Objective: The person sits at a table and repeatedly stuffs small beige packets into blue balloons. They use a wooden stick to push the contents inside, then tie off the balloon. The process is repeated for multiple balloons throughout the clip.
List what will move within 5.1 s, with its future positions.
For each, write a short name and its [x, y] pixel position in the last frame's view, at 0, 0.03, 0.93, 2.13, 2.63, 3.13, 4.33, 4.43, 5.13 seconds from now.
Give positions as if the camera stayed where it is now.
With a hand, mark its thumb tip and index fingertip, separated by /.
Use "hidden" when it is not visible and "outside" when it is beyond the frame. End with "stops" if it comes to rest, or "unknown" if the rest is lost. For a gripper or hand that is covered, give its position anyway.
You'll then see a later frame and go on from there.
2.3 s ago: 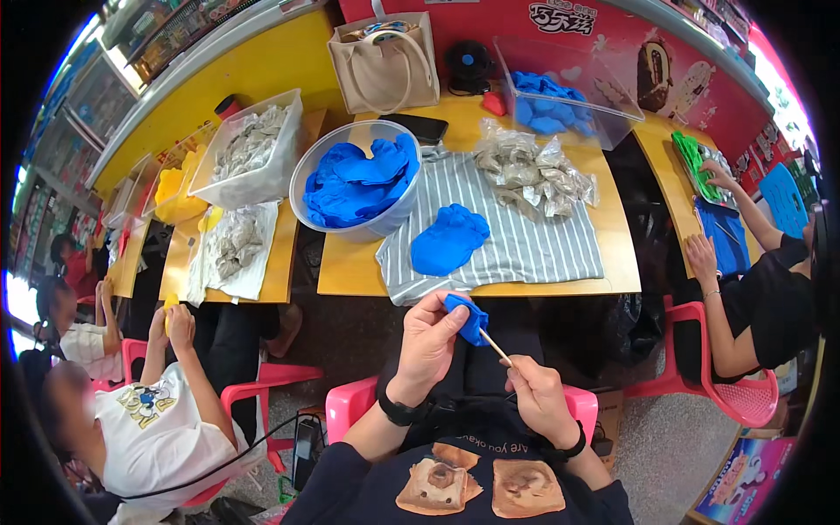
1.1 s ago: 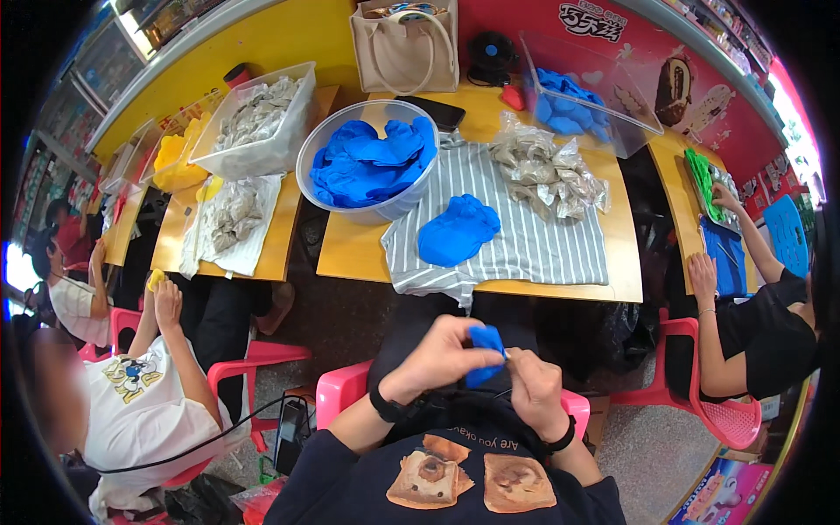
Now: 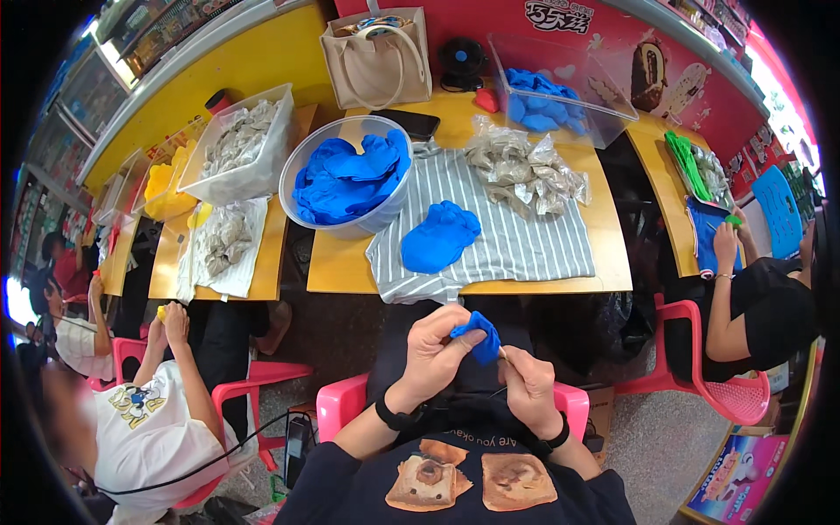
blue balloon: [482, 336] [480, 335] [483, 331] [501, 321] [483, 340] [466, 332] [490, 349] [486, 352] [464, 292]
wooden stick: [503, 353] [502, 352] [506, 346] [516, 346] [505, 352] [501, 340] [528, 333] [527, 340] [484, 208]
left hand: [484, 337]/[480, 337] [482, 335]/[478, 334] [495, 325]/[485, 328] [492, 331]/[496, 327] [486, 324]/[489, 324] [466, 321]/[468, 325] [485, 333]/[488, 329] [478, 322]/[479, 322] [449, 317]/[461, 311]
right hand: [503, 361]/[495, 355] [504, 362]/[496, 355] [510, 356]/[502, 346] [511, 357]/[503, 354] [502, 363]/[495, 361] [516, 357]/[514, 350] [499, 342]/[504, 340] [500, 341]/[505, 341] [481, 289]/[478, 274]

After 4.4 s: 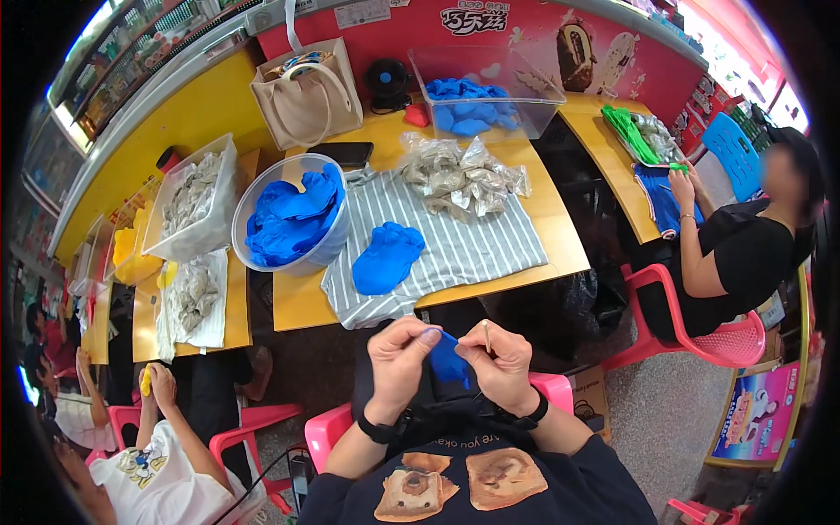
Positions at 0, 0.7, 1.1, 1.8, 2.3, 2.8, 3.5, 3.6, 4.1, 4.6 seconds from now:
blue balloon: [449, 358] [419, 305] [435, 338] [444, 349] [453, 349] [421, 351] [405, 338] [409, 339] [407, 347] [426, 351]
wooden stick: [487, 339] [425, 222] [425, 222] [425, 222] [425, 222] [422, 216] [452, 338] [459, 354] [463, 373] [461, 377]
left hand: [435, 331]/[437, 331] [409, 332]/[419, 323] [423, 325]/[423, 296] [434, 326]/[438, 316] [435, 328]/[438, 321] [415, 332]/[414, 321] [386, 310]/[393, 303] [390, 310]/[397, 302] [397, 318]/[403, 309] [420, 326]/[425, 319]
right hand: [461, 345]/[464, 344] [434, 299]/[429, 286] [446, 346]/[439, 311] [462, 348]/[457, 337] [471, 348]/[471, 345] [454, 250]/[447, 243] [493, 367]/[480, 356] [499, 387]/[487, 376] [506, 403]/[494, 394] [480, 395]/[468, 382]

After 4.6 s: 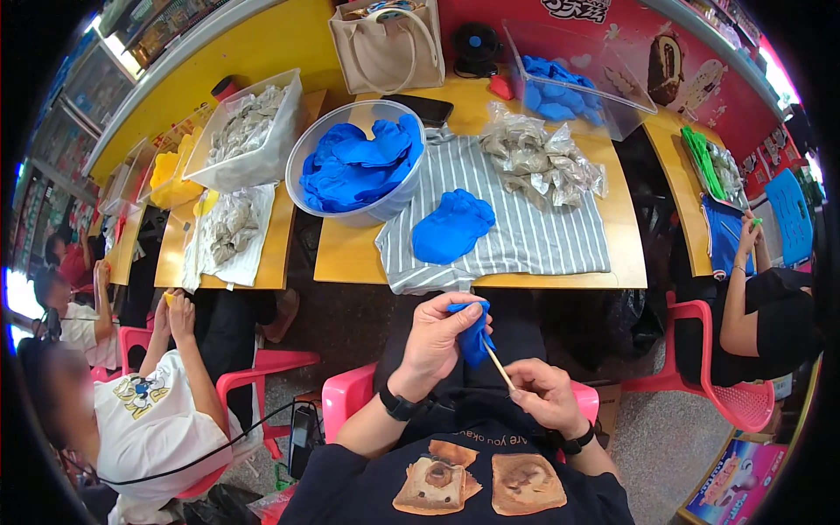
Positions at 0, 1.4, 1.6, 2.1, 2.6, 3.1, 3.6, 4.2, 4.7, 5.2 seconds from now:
blue balloon: [474, 335] [487, 332] [492, 335] [450, 300] [457, 312] [488, 311] [493, 344] [483, 338] [480, 324] [471, 338]
wooden stick: [499, 367] [506, 342] [512, 344] [516, 317] [501, 233] stops
small beige packet: hidden hidden hidden hidden hidden hidden hidden hidden [570, 177] [511, 296]
left hand: [473, 307]/[480, 300] [498, 318]/[497, 311] [506, 325]/[504, 322] [448, 282]/[451, 279] [449, 288]/[448, 281] [486, 266]/[489, 264] [501, 317]/[504, 315] [482, 311]/[486, 307] [479, 303]/[480, 298] [503, 303]/[506, 292]
right hand: [514, 391]/[506, 375] [517, 353]/[513, 345] [515, 353]/[513, 346] [541, 331]/[538, 329] [470, 316]/[471, 305] [653, 468]/[660, 445] unknown

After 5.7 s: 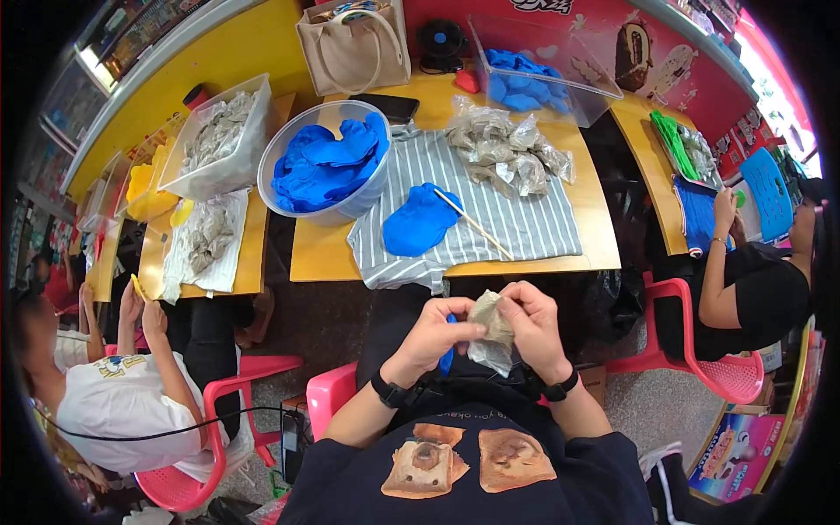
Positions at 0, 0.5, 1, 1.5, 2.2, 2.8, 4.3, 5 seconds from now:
blue balloon: [448, 354] [438, 359] [445, 360] [444, 356] [448, 362] [453, 367] [453, 375] [466, 369]
small beige packet: [490, 328] [490, 330] [479, 324] [477, 319] [485, 320] [492, 336] [492, 315] [499, 302]
left hand: [483, 327]/[488, 320] [481, 337]/[478, 337] [462, 315]/[465, 303] [450, 298]/[463, 293] [462, 324]/[478, 316] [486, 316]/[503, 313] [491, 336]/[501, 317] [497, 331]/[486, 284]
right hand: [500, 302]/[498, 304] [503, 329]/[502, 326] [487, 315]/[495, 308] [492, 313]/[495, 310] [496, 320]/[492, 311] [507, 321]/[496, 320] [511, 286]/[502, 268] [507, 291]/[495, 285]

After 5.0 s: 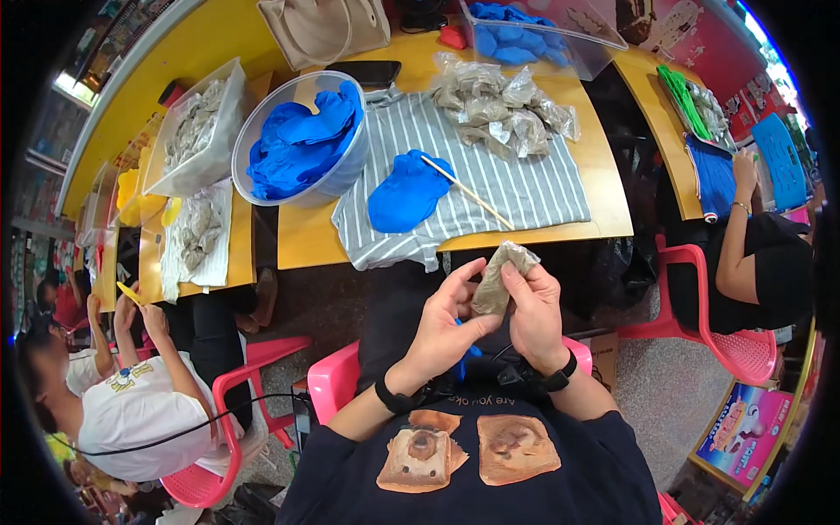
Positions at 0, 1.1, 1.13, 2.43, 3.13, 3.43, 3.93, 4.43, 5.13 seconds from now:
blue balloon: [466, 354] [460, 300] [460, 300] [475, 273] [485, 276] [479, 273] [480, 271] [454, 264] [460, 267]
small beige packet: [499, 280] [503, 328] [508, 328] [495, 325] [492, 324] [490, 322] [491, 312] [477, 300] [462, 309]
left hand: [497, 312]/[484, 259] [456, 283]/[461, 278] [454, 281]/[459, 276] [476, 312]/[470, 295] [467, 309]/[474, 294] [462, 300]/[464, 290] stops
right hand: [507, 267]/[494, 260] [495, 314]/[485, 304] [500, 312]/[491, 301] [488, 308]/[485, 288] [486, 308]/[485, 293] [484, 305]/[486, 290] [484, 303]/[491, 293] [474, 302]/[474, 283] [484, 291]/[482, 276]

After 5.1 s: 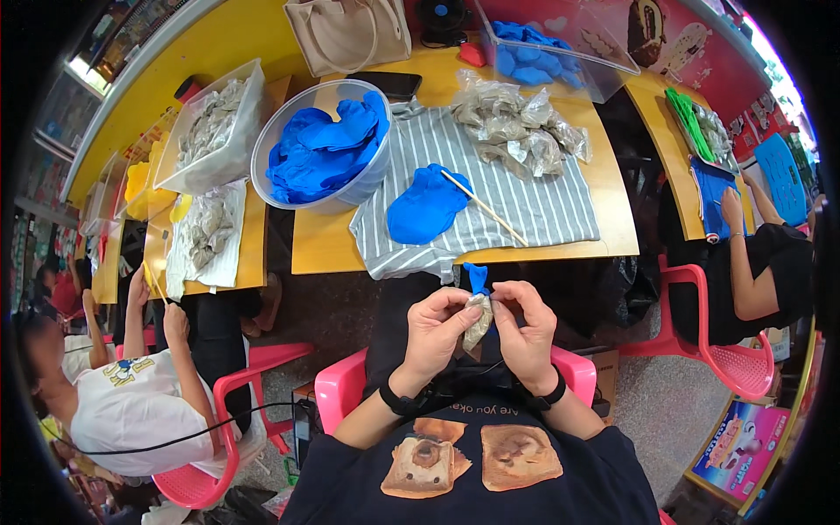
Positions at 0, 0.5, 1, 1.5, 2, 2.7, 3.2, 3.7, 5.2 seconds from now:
blue balloon: [476, 280] [490, 290] [489, 281] [495, 279] [482, 296] [485, 287] [484, 291] [491, 281] [482, 296]
small beige packet: [476, 320] [473, 326] [477, 328] [477, 327] [471, 336] [471, 330] [477, 334] [488, 318] [502, 311]
right hand: [498, 303]/[497, 288] [492, 319]/[488, 314] [495, 310]/[498, 297] [497, 307]/[498, 297] [485, 323]/[482, 317] [489, 314]/[492, 298] [491, 317]/[494, 299] [497, 319]/[498, 305] [497, 315]/[497, 312]

